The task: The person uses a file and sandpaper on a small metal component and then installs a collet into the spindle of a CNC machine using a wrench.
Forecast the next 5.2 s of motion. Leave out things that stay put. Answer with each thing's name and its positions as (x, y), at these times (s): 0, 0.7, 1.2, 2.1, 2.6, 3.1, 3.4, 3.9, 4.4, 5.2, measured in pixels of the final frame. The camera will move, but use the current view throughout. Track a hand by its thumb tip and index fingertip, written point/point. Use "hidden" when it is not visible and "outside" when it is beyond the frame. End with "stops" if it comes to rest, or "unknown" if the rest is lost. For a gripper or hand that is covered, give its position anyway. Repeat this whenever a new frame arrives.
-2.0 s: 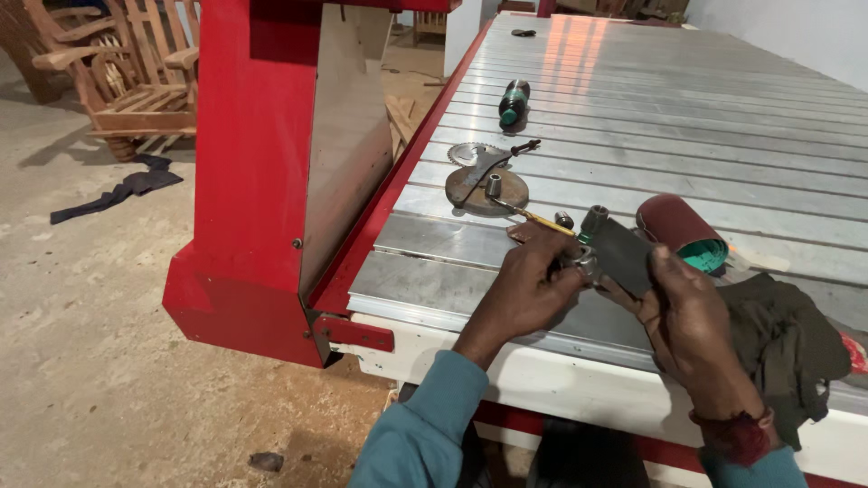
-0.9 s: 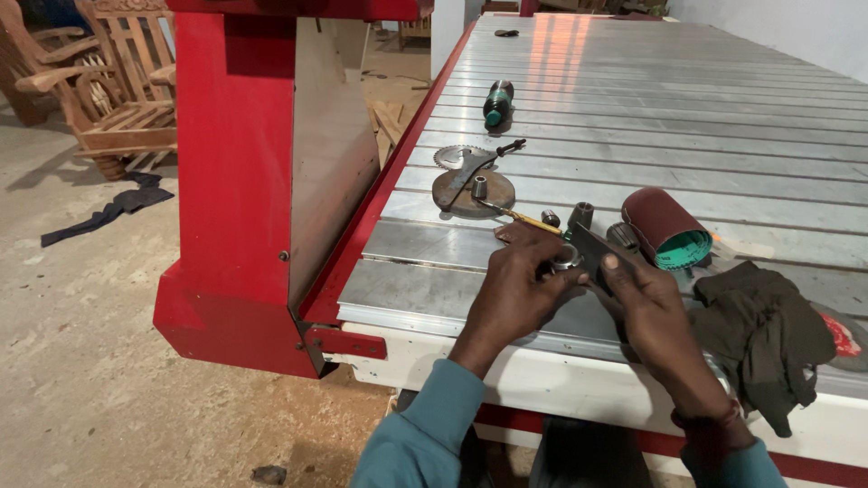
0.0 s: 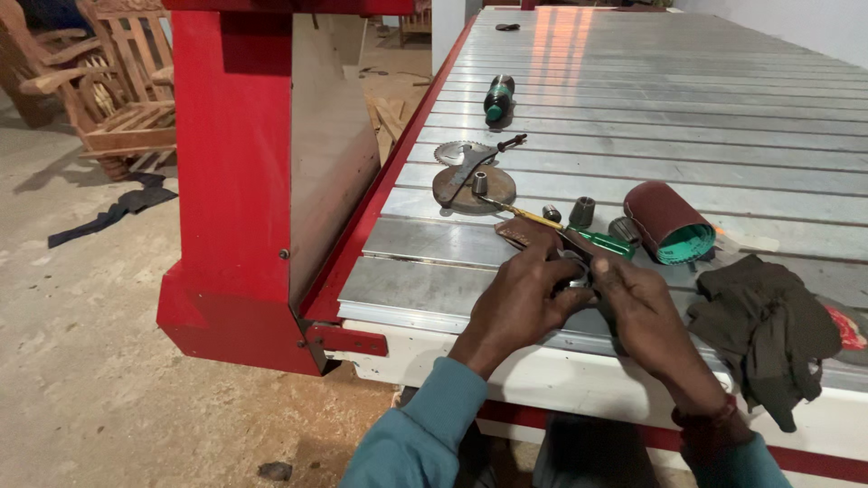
small shiny metal collet nut: (576, 275) (549, 251) (571, 271) (580, 265) (585, 280) (568, 257) (594, 267) (565, 254) (567, 253) (550, 247)
dark folded sandpaper piece: (583, 249) (576, 254) (583, 247) (590, 245) (592, 248) (587, 244) (616, 250) (611, 255) (612, 250) (566, 250)
left hand: (590, 303)/(575, 279) (562, 257)/(552, 239) (590, 298)/(572, 269) (579, 296)/(578, 268) (588, 313)/(582, 291) (571, 277)/(566, 257) (590, 291)/(594, 267) (576, 276)/(571, 264) (576, 279)/(567, 255) (561, 261)/(553, 240)
right hand: (599, 263)/(574, 241) (606, 261)/(579, 239) (598, 263)/(573, 237) (610, 261)/(581, 235) (607, 258)/(579, 234) (604, 266)/(581, 234) (661, 240)/(617, 232) (642, 250)/(620, 231) (638, 252)/(615, 235) (580, 275)/(570, 238)

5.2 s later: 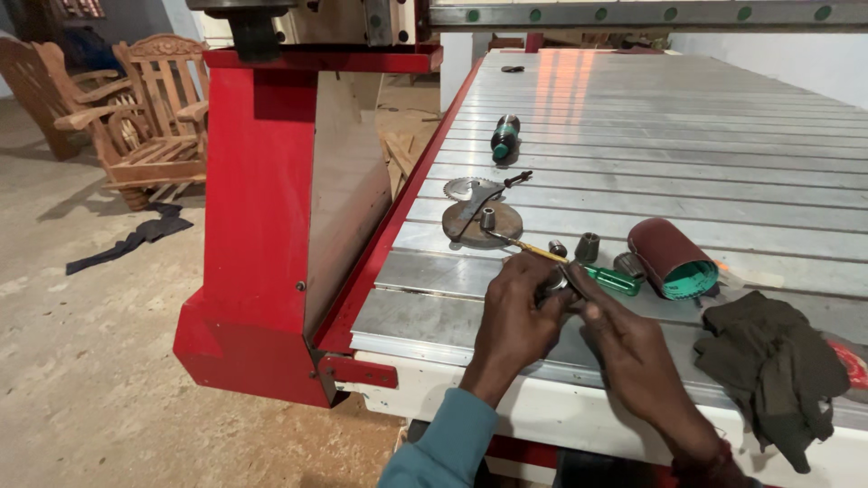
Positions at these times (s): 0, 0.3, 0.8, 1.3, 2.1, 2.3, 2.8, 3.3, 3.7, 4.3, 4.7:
small shiny metal collet nut: (557, 279) (556, 285) (577, 292) (579, 289) (574, 295) (566, 283) (585, 295) (583, 297) (580, 297) (579, 294) (581, 302)
left hand: (568, 293)/(560, 272) (569, 296)/(564, 271) (580, 304)/(581, 284) (596, 329)/(590, 309) (584, 306)/(580, 284) (581, 293)/(582, 266) (595, 318)/(593, 298) (591, 322)/(592, 296) (580, 312)/(594, 281) (581, 306)/(586, 279) (588, 317)/(588, 292)
right hand: (588, 307)/(577, 270) (582, 306)/(576, 272) (597, 299)/(585, 260) (599, 295)/(576, 265) (593, 294)/(579, 260) (592, 297)/(578, 257) (600, 291)/(580, 263) (596, 290)/(576, 264) (592, 296)/(579, 264) stops

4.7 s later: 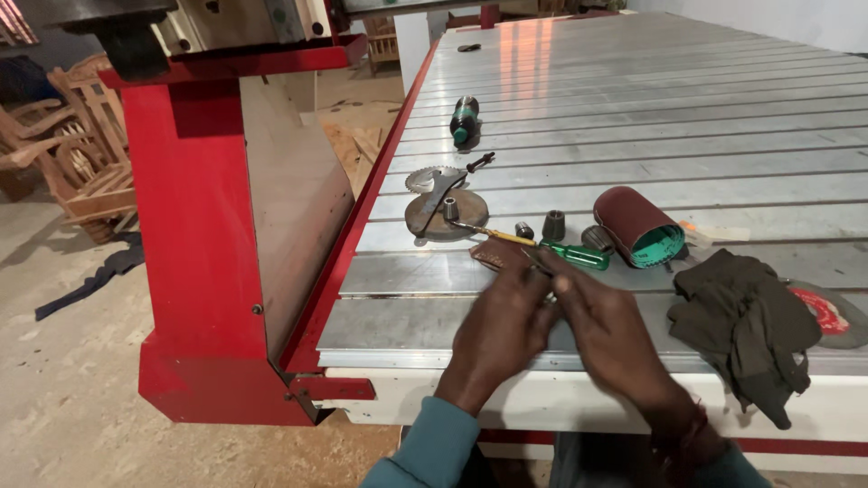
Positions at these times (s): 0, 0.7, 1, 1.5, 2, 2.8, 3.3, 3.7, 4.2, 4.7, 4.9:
small shiny metal collet nut: (548, 291) (537, 281) (530, 266) (536, 279) (539, 283) (544, 291) (544, 285) (525, 267) (519, 254) (549, 248) (551, 248)
dark folded sandpaper piece: (541, 263) (546, 263) (547, 261) (538, 260) (544, 262) (550, 265) (547, 256) (547, 254) (577, 249) (593, 250) (592, 244)
left hand: (556, 307)/(555, 280) (541, 297)/(538, 276) (531, 285)/(529, 263) (538, 294)/(537, 271) (540, 307)/(537, 284) (552, 313)/(543, 289) (543, 307)/(542, 280) (528, 280)/(528, 255) (523, 279)/(525, 256) (553, 274)/(553, 254) (555, 272)/(555, 256)
right hand: (558, 281)/(546, 254) (559, 284)/(544, 252) (566, 278)/(549, 249) (553, 283)/(543, 246) (556, 276)/(541, 251) (562, 271)/(546, 251) (567, 262)/(548, 248) (565, 269)/(553, 245) (623, 236)/(603, 230) (603, 251)/(600, 233) (604, 243)/(586, 228)

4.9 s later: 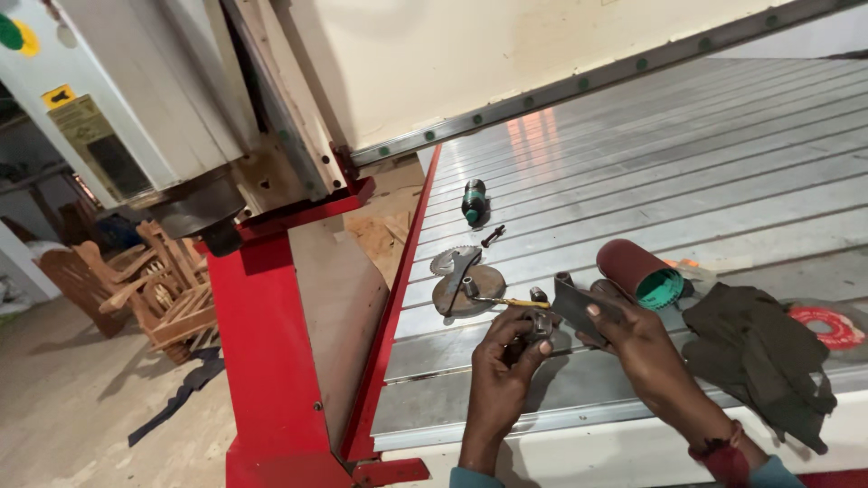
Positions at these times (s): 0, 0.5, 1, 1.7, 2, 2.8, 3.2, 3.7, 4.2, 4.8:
small shiny metal collet nut: (541, 324) (547, 340) (557, 349) (528, 346) (541, 348) (541, 348) (530, 345) (545, 352) (552, 351) (538, 346)
dark folded sandpaper piece: (583, 310) (554, 321) (553, 319) (529, 332) (544, 321) (540, 323) (530, 329) (536, 324) (549, 322) (537, 324)
left hand: (548, 345)/(546, 330) (545, 349)/(546, 335) (565, 364)/(562, 333) (539, 352)/(540, 326) (543, 357)/(544, 332) (548, 363)/(544, 330) (537, 351)/(533, 335) (551, 361)/(550, 336) (556, 365)/(553, 343) (544, 353)/(544, 331)
right hand: (591, 309)/(577, 295) (560, 337)/(548, 306) (558, 330)/(548, 307) (544, 349)/(532, 311) (555, 336)/(544, 311) (548, 335)/(538, 312) (541, 353)/(529, 317) (552, 341)/(540, 312) (558, 328)/(543, 318) (551, 341)/(537, 311)

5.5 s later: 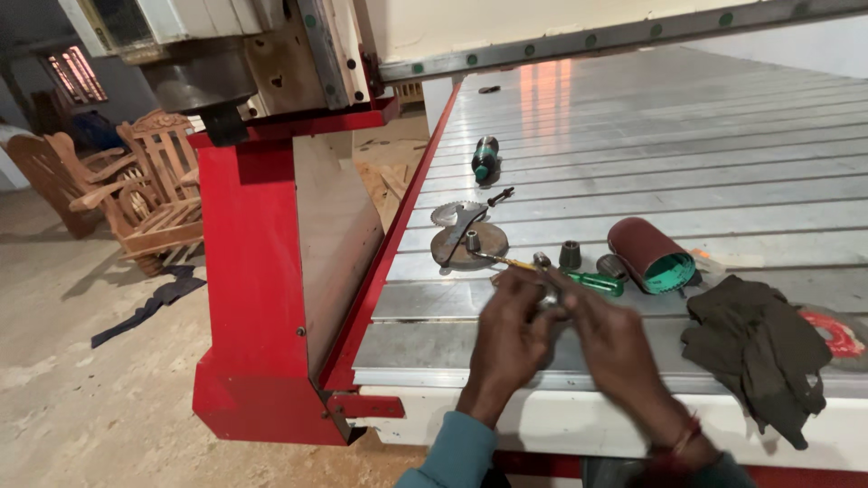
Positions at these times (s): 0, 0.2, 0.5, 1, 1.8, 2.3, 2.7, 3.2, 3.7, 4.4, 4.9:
small shiny metal collet nut: (549, 301) (537, 302) (536, 307) (547, 289) (531, 294) (547, 297) (532, 295) (533, 299) (531, 300) (560, 304) (563, 310)
dark folded sandpaper piece: (553, 285) (539, 285) (534, 287) (588, 276) (542, 280) (550, 277) (542, 279) (535, 285) (535, 284) (556, 274) (555, 273)
left hand: (551, 310)/(555, 285) (544, 312)/(545, 287) (553, 309)/(547, 282) (549, 309)/(547, 292) (542, 296)/(535, 278) (548, 305)/(550, 290) (532, 295)/(532, 274) (541, 301)/(539, 276) (533, 304)/(537, 279) (557, 325)/(565, 297) (562, 328)/(568, 304)
right hand: (567, 299)/(556, 271) (556, 314)/(547, 279) (553, 317)/(544, 284) (612, 267)/(601, 269) (550, 306)/(542, 267) (559, 293)/(546, 266) (551, 298)/(543, 271) (550, 308)/(538, 271) (547, 308)/(537, 269) (564, 291)/(552, 264) (565, 288)/(551, 267)

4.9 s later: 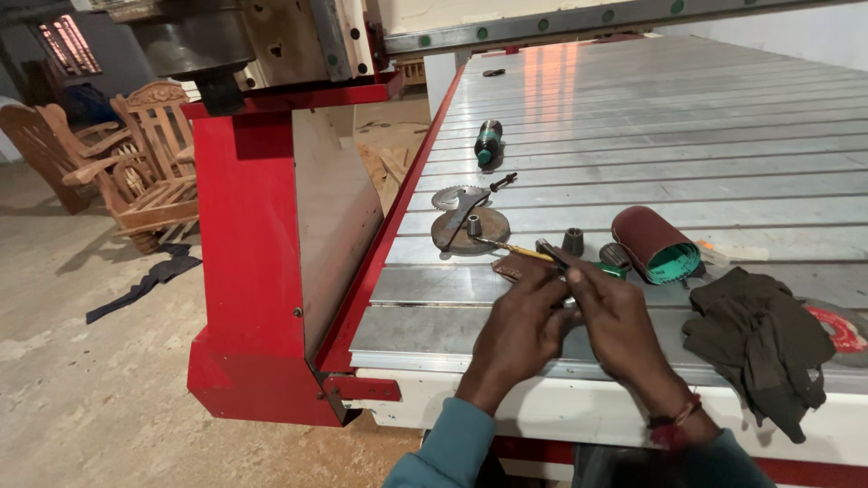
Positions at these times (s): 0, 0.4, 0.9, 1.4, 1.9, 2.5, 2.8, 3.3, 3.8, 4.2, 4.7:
small shiny metal collet nut: (567, 296) (535, 276) (557, 287) (566, 288) (558, 280) (561, 283) (557, 281) (561, 290) (553, 284) (558, 291) hidden
dark folded sandpaper piece: (559, 259) (547, 264) (560, 264) (559, 258) (593, 265) (591, 271) (582, 279) (566, 268) stops
left hand: (564, 313)/(572, 290) (540, 280)/(538, 262) (556, 298)/(561, 273) (568, 307)/(572, 280) (560, 296)/(557, 284) (566, 302)/(555, 291) (566, 297)/(556, 275) (564, 310)/(561, 288) (554, 294)/(550, 276) (565, 307)/(561, 287) (580, 321)/(579, 296)
right hand: (569, 274)/(556, 252) (560, 292)/(553, 255) (569, 284)/(560, 252) (573, 274)/(558, 249) (622, 261)/(597, 257) (588, 275)/(583, 253) (572, 292)/(567, 263) (572, 282)/(559, 257) (573, 286)/(558, 266) (568, 284)/(557, 256) (574, 277)/(555, 262)

